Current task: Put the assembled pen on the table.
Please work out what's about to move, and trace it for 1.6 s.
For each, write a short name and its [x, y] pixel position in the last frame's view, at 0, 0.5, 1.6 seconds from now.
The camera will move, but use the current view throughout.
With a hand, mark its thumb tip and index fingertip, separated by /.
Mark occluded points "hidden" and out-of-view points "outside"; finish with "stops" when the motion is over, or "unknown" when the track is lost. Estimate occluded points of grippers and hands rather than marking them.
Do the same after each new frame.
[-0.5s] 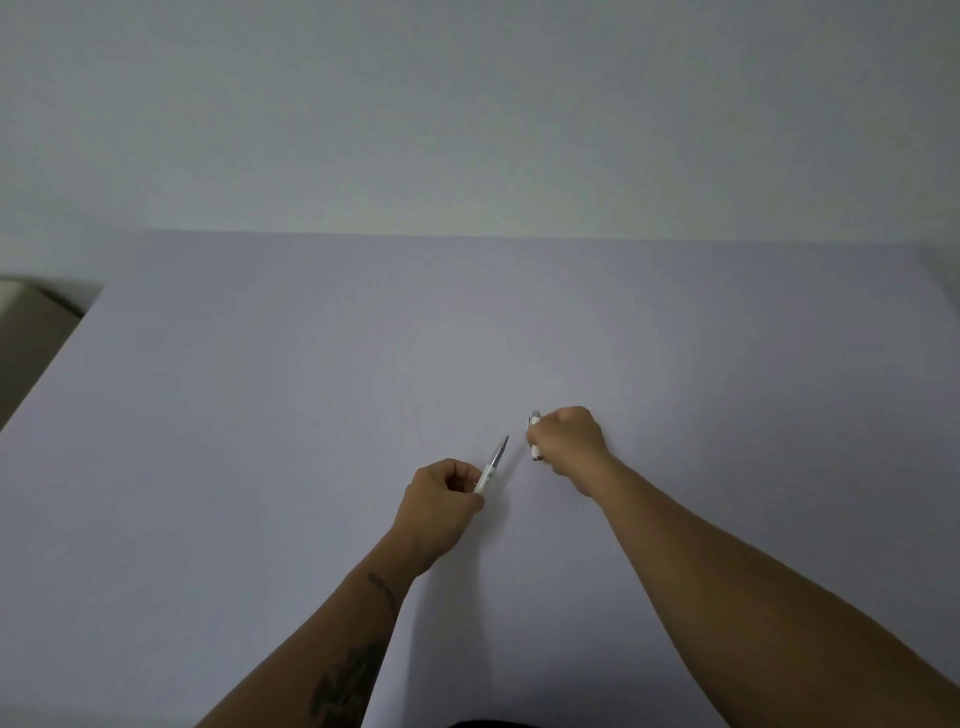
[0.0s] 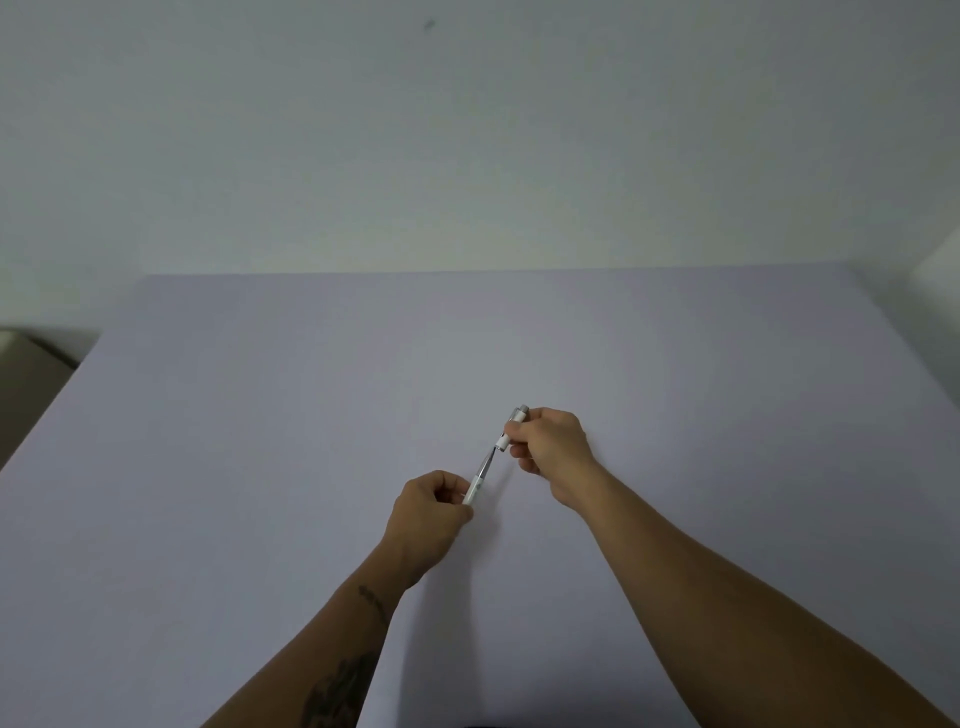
white pen body with silver tip: [478, 479] [472, 481] [538, 534]
white pen cap: [511, 429] [491, 448] [534, 477]
left hand: [466, 513]/[473, 500] [460, 510]/[468, 497] [466, 553]/[440, 484]
right hand: [512, 433]/[508, 433] [491, 455]/[486, 454] [536, 494]/[538, 479]

